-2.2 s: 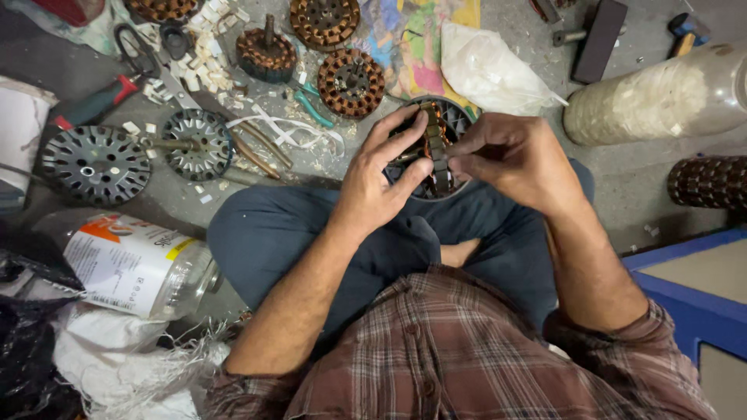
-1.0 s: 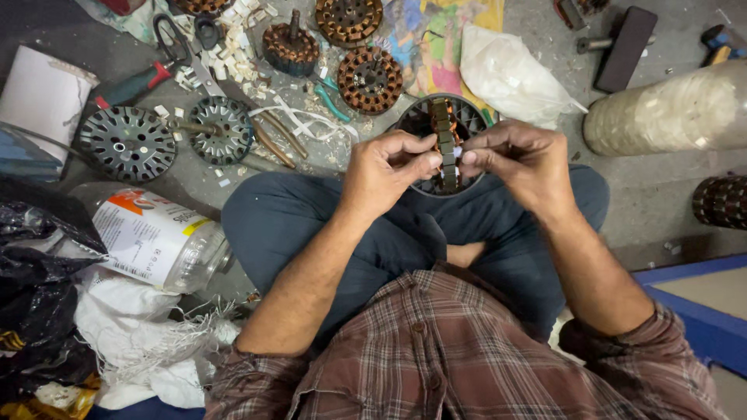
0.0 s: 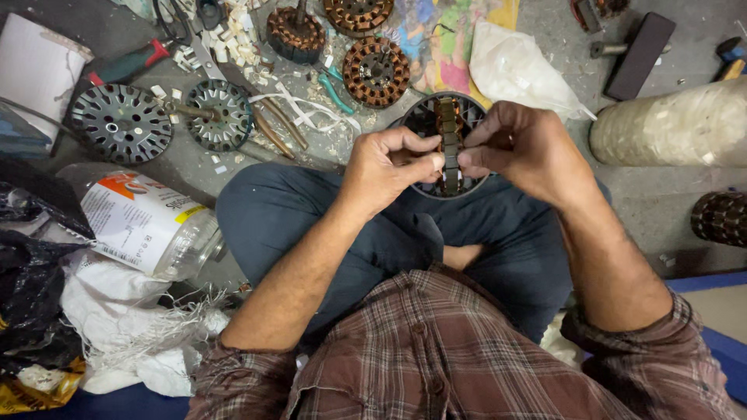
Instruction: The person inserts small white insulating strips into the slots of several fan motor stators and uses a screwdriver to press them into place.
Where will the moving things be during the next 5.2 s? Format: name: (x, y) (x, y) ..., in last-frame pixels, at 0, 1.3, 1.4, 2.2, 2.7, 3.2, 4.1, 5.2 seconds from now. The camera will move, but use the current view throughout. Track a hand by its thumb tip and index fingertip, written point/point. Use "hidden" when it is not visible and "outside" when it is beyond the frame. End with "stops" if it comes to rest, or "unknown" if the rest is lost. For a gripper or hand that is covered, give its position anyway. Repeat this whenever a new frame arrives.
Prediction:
green-handled screwdriver: hidden (499, 130) (515, 127) (541, 150) (528, 163) (543, 160) (503, 187) (502, 173)
left hand: (437, 159)/(438, 148) (456, 207)/(455, 91) (449, 200)/(453, 97) (441, 167)/(450, 99) (441, 165)/(453, 98) (437, 162)/(452, 99) (436, 159)/(449, 98) (435, 168)/(449, 95)
right hand: (465, 156)/(471, 145) (493, 135)/(506, 125) (505, 131)/(511, 121) (504, 155)/(543, 133) (484, 163)/(529, 150) (497, 156)/(541, 143) (464, 167)/(477, 157) (467, 160)/(471, 151)

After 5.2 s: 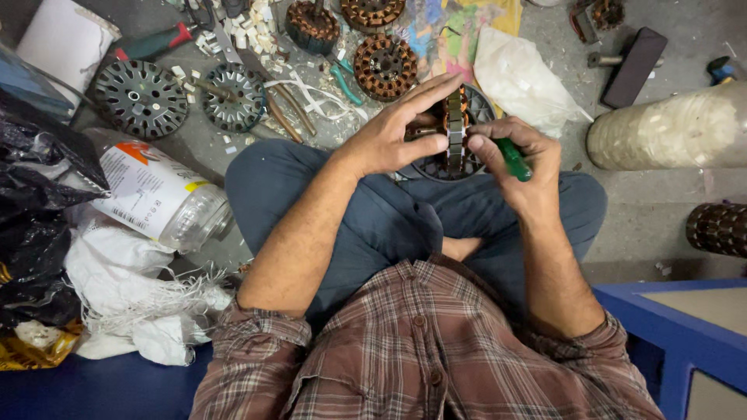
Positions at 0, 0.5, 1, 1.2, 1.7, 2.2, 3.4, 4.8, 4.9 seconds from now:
copper-wound fan stator with shaft: (455, 131) (456, 132) (466, 131) (475, 133) (496, 135) (471, 134) (459, 139) stops
green-handled screwdriver: (505, 152) (504, 158) (549, 164) (536, 156) (519, 152) (525, 140) (482, 91) (460, 114) (462, 115)
left hand: (442, 148)/(458, 78) (444, 156)/(459, 84) (471, 183)/(473, 77) (484, 186)/(494, 85) (494, 185)/(510, 83) (473, 180)/(481, 90) (463, 180)/(458, 86) (465, 176)/(457, 93) (466, 176)/(452, 86)
right hand: (473, 141)/(476, 133) (470, 148)/(473, 141) (535, 148)/(543, 132) (522, 144)/(531, 130) (503, 148)/(514, 126) (514, 143)/(522, 122) (459, 120)/(475, 93) (461, 135)/(454, 105) (457, 138)/(455, 108)

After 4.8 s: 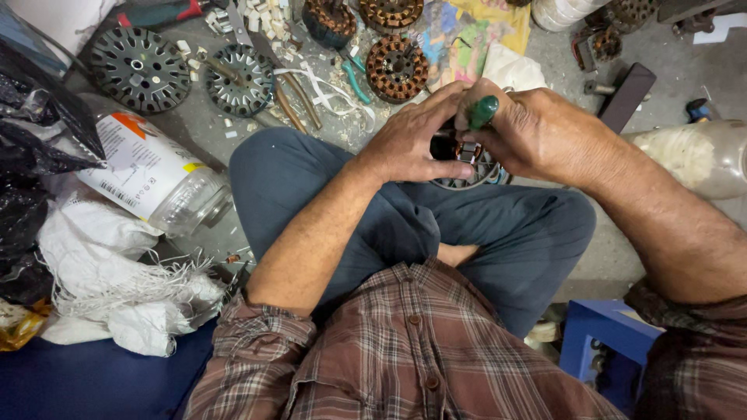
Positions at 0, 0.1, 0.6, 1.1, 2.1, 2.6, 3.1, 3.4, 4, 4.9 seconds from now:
green-handled screwdriver: (479, 115) (481, 116) (493, 110) (490, 117) (503, 126) (500, 127) (503, 136) (613, 145) (534, 182) (534, 202)
left hand: (468, 180)/(468, 98) (469, 180)/(466, 90) (466, 183)/(471, 92) (467, 184)/(473, 91) (465, 183)/(480, 94) (464, 182)/(479, 96) (464, 183)/(480, 94) (458, 186)/(482, 98) (461, 173)/(477, 111) (463, 169)/(476, 116)
right hand: (475, 137)/(475, 105) (472, 139)/(476, 108) (475, 134)/(481, 110) (471, 140)/(477, 121) (481, 144)/(495, 118) (481, 145)/(490, 118) (515, 146)/(506, 126) (581, 151)/(607, 141) (493, 183)/(528, 171) (491, 181)/(523, 188)

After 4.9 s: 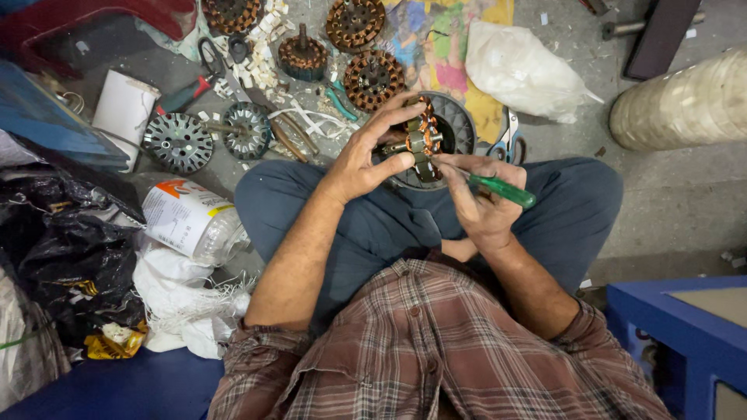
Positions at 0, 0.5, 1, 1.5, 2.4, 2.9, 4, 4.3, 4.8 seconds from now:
copper-wound fan stator with shaft: (423, 141) (418, 144) (411, 143) (412, 135) (427, 129) (445, 127) (429, 125) stops
green-handled screwdriver: (484, 182) (472, 164) (463, 150) (464, 126) (530, 113) (503, 119) stops
small white insulating strip: hidden hidden hidden hidden hidden hidden hidden (449, 187) (437, 207)
left hand: (411, 163)/(418, 107) (408, 162)/(417, 110) (406, 157)/(412, 100) (424, 174)/(401, 142) (433, 169)/(404, 146) (408, 125)/(405, 86) (391, 111)/(388, 107) (445, 195)/(440, 190) (430, 212)/(428, 206)
right hand: (446, 168)/(476, 169) (439, 163)/(463, 151) (436, 154)/(460, 133) (436, 135)/(461, 114) (526, 137)/(534, 118) (511, 66)/(504, 58) (521, 76)/(524, 74) (461, 191)/(458, 181) (449, 214)/(447, 199)

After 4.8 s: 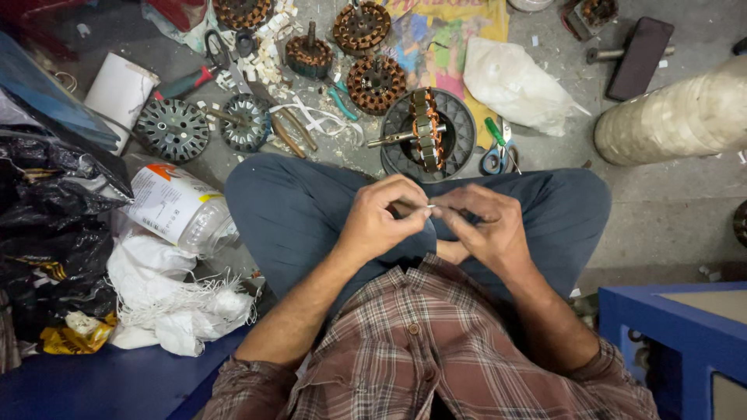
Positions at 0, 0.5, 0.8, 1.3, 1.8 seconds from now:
small white insulating strip: (431, 207) (443, 158) (444, 136) stops
left hand: (423, 211)/(422, 205) (432, 163)/(426, 155) (419, 135)/(419, 94) (422, 139)/(422, 91) (421, 141)/(423, 93)
right hand: (441, 214)/(440, 200) (454, 168)/(455, 153) (450, 144)/(451, 131) stops

